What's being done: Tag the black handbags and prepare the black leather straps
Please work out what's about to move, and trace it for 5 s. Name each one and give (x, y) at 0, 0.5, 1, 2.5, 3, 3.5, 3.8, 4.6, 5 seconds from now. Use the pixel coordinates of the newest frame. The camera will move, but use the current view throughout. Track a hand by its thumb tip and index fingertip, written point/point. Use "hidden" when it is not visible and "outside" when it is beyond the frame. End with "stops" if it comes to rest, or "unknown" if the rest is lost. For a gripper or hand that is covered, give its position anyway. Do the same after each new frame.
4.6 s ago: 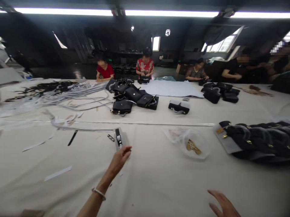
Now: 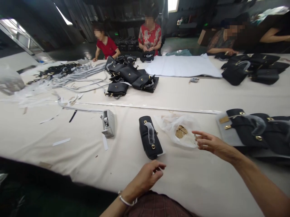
brown paper tag with string: (197, 139) (196, 175) hidden hidden hidden (157, 152) (150, 154) (148, 146) (148, 150)
left hand: (162, 172)/(166, 166) (186, 178)/(189, 176) (151, 166)/(154, 166) unknown
right hand: (196, 139)/(192, 133) (191, 179)/(194, 166) (162, 183)/(165, 186) unknown

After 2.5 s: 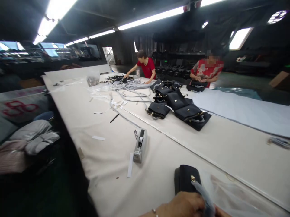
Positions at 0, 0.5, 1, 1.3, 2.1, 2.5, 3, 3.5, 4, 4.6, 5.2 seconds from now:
black handbag with wrapped handle: (190, 188) (190, 188) (190, 188) (190, 188) (190, 188) (190, 188) (190, 188) (190, 188) (195, 205) (194, 206) outside
brown paper tag with string: hidden hidden outside outside outside outside outside outside outside outside (180, 182)

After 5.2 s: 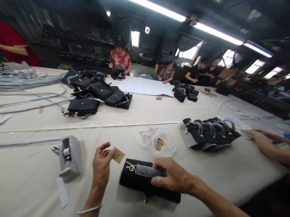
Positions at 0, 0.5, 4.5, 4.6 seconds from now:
black handbag with wrapped handle: (150, 181) (200, 141) (207, 128) (207, 128)
brown paper tag with string: (118, 155) (194, 123) hidden hidden
black handbag with wrapped handle: hidden hidden (206, 118) (208, 126)
left hand: (116, 147)/(110, 143) (170, 163)/(169, 154) (182, 131)/(184, 131) (183, 138)/(188, 139)
right hand: (153, 182)/(156, 175) (202, 126)/(203, 132) unknown

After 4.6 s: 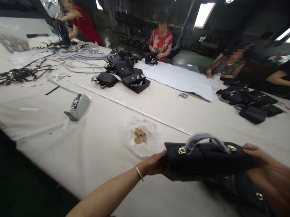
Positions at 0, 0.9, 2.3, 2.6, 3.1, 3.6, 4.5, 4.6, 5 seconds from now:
black handbag with wrapped handle: (208, 160) (173, 173) stops
brown paper tag with string: hidden hidden (127, 145) (120, 168) (128, 186) (126, 177) (134, 185) (132, 186) (130, 183)
left hand: (165, 149)/(176, 156) (144, 140)/(146, 141) (130, 138)/(129, 141) (129, 149)/(129, 152) (134, 175)/(139, 164) (133, 171)/(142, 159) (143, 176)/(151, 161) (144, 177)/(152, 163) (146, 177)/(152, 165)
right hand: (245, 147)/(246, 146) (165, 208)/(172, 208) unknown

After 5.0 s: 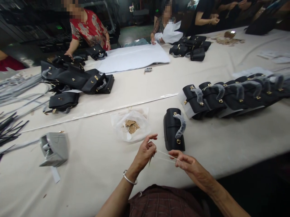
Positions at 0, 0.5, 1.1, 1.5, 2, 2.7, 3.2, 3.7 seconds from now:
brown paper tag with string: (150, 160) hidden hidden hidden (181, 151) (173, 141) (167, 141) (175, 160)
left hand: (158, 147)/(158, 136) (171, 132)/(176, 129) (179, 129)/(178, 130) (171, 134)/(172, 137) (172, 134)/(169, 137) (178, 155)/(181, 150) (167, 145)/(170, 142) (173, 174)/(177, 171)
right hand: (177, 162)/(178, 166) (184, 136)/(184, 135) (178, 136)/(177, 134) (182, 140)/(181, 137) (179, 142)/(182, 145) (179, 140)/(182, 143) (181, 140)/(183, 141) (182, 123)/(171, 119)

